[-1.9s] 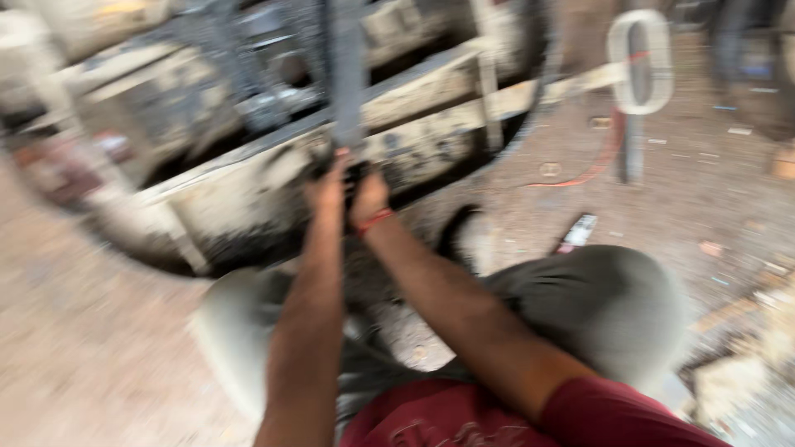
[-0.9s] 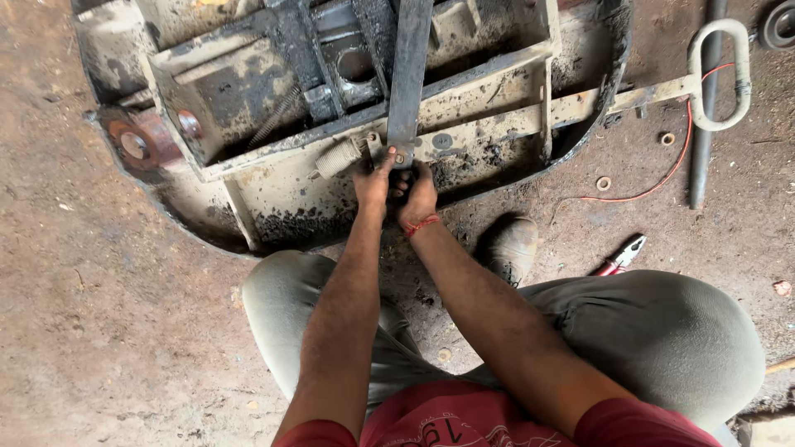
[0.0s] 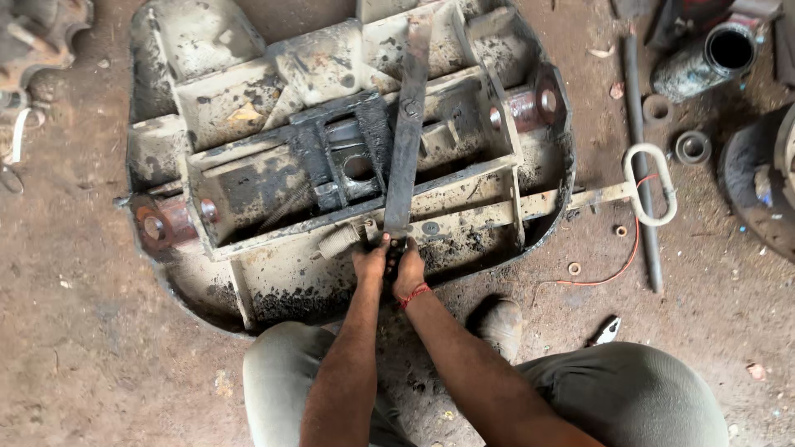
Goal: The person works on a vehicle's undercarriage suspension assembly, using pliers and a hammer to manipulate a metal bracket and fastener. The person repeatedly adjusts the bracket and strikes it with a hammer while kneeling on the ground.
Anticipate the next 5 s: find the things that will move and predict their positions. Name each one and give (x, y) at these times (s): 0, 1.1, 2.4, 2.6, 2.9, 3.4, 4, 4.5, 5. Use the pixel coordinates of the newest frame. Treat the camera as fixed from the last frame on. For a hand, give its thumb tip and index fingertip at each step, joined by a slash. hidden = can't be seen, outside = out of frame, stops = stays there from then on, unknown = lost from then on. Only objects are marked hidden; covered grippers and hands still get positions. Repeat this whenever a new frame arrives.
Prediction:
left hand: (390, 223)/(372, 229) (387, 236)/(371, 237) (395, 224)/(389, 231) (395, 222)/(387, 228) (394, 221)/(379, 231) (393, 221)/(380, 226) (394, 227)/(379, 234) (394, 227)/(376, 236) (382, 237)/(366, 238)
right hand: (411, 228)/(393, 236) (608, 182)/(622, 162) (551, 238)/(547, 232) (469, 242)/(465, 235) (425, 235)/(409, 232) (421, 226)/(405, 226) (424, 227)/(401, 229) (420, 235)/(402, 232) (446, 262)/(435, 255)

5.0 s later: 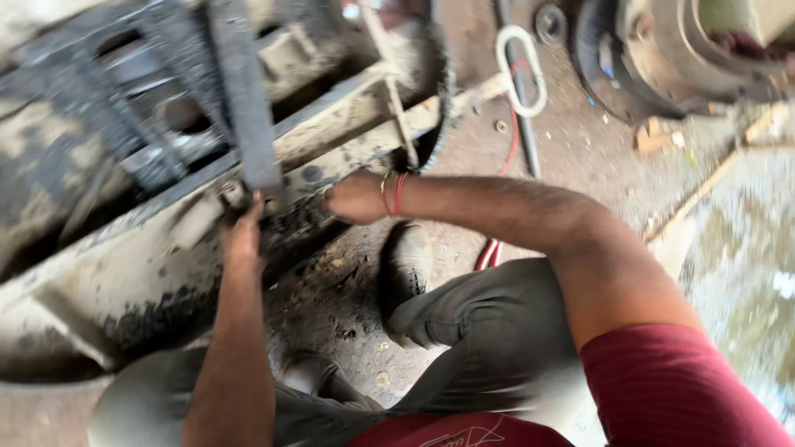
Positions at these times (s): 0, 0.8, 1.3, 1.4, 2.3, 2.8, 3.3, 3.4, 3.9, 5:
left hand: (263, 199)/(243, 204) (244, 209)/(226, 211) (271, 200)/(263, 198) (270, 192)/(262, 200) (267, 171)/(263, 181) (268, 187)/(263, 195) (269, 200)/(258, 191) (266, 204)/(252, 193) (262, 206)/(249, 193) (273, 185)/(267, 191)
right hand: (344, 210)/(330, 205) (450, 217)/(458, 200) (500, 132)/(500, 128) (479, 144)/(474, 143) (308, 180)/(274, 181) (295, 193)/(272, 186) (290, 198)/(266, 189) (293, 198)/(269, 187) (293, 199)/(271, 187) (304, 187)/(288, 177)

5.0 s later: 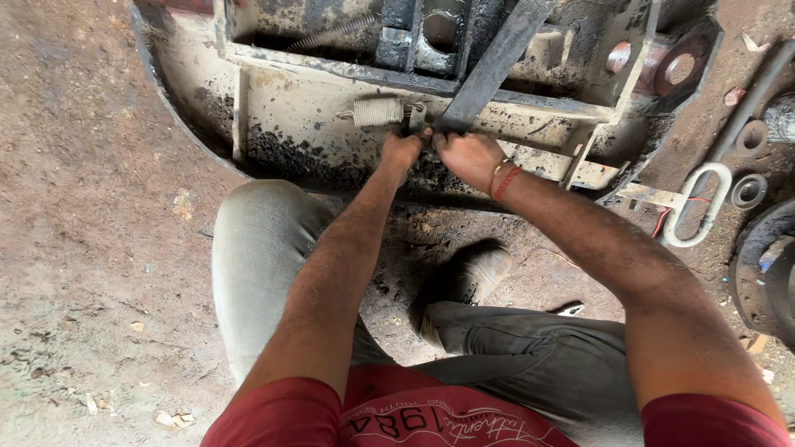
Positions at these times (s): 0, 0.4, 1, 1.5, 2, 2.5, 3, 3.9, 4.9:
right hand: (454, 151)/(447, 134) (439, 159)/(452, 137) (451, 147)/(443, 132) (446, 154)/(440, 136) (437, 148)/(432, 129) (448, 147)/(442, 130) (446, 147)/(432, 126) (447, 154)/(451, 142) (441, 151)/(445, 129)

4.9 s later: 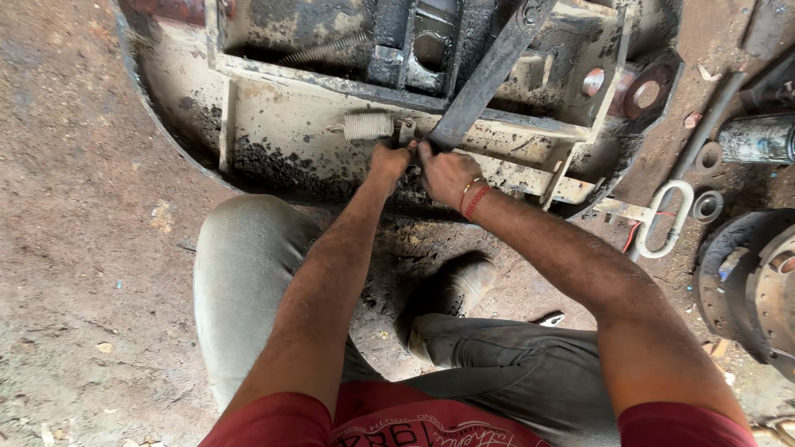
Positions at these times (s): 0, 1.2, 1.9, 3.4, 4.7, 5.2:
left hand: (416, 141)/(407, 142) (404, 145)/(396, 145) (392, 136)/(391, 144) (381, 139)/(381, 142) (380, 131)/(381, 137) (386, 133)/(382, 137)
right hand: (429, 167)/(432, 146) (420, 178)/(423, 153) (394, 164)/(412, 156) (396, 167)/(410, 149) (401, 166)/(414, 153) (394, 165)/(410, 154)

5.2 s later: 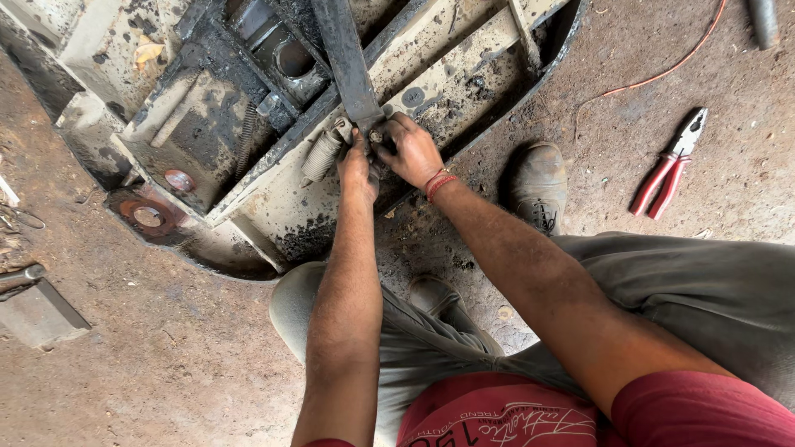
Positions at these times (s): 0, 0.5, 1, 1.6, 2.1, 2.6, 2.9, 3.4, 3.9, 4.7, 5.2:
thin metal pin: (452, 19) (452, 19) (452, 19) (452, 19) hidden hidden hidden hidden hidden hidden (398, 131)
left hand: (355, 131)/(363, 132) (355, 130)/(359, 133) (355, 131)/(362, 135) (356, 129)/(363, 133) (358, 128)/(364, 126) (364, 123)/(365, 127) (371, 124)/(373, 126) (370, 113)/(367, 125) stops
right hand: (380, 150)/(383, 128) (374, 150)/(378, 130) (374, 150)/(384, 132) (375, 150)/(385, 129) (377, 154)/(386, 130) outside outside (471, 14)/(475, 16) (460, 45)/(448, 34) (403, 135)/(403, 128) (403, 134)/(400, 128)

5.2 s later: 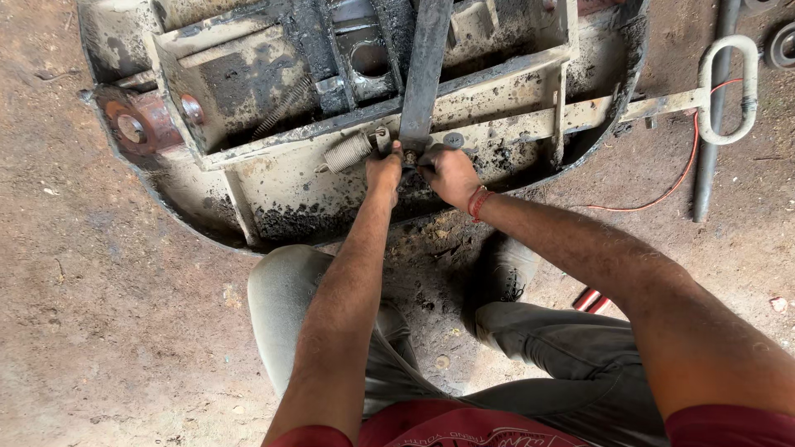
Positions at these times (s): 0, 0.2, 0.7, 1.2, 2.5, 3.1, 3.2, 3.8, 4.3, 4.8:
red-handled pliers: (591, 300) (591, 300) (591, 300) (591, 300) (591, 300) (591, 300) (591, 300) (611, 282) (705, 236) (454, 200)
left hand: (398, 141)/(391, 148) (398, 141)/(387, 152) (398, 143)/(389, 152) (399, 142)/(390, 150) (390, 174)/(408, 164) (386, 174)/(395, 163) (381, 173)/(389, 162) (380, 175)/(394, 165) (402, 169)/(417, 163) (399, 165)/(415, 160)
right hand: (421, 169)/(420, 163) (423, 171)/(422, 166) (428, 172)/(429, 166) (422, 166)/(422, 165) (419, 175)/(427, 145) (635, 302)/(630, 292) (606, 326)/(613, 317) (577, 301)/(594, 308) (702, 247)/(683, 253) (443, 201)/(433, 209)

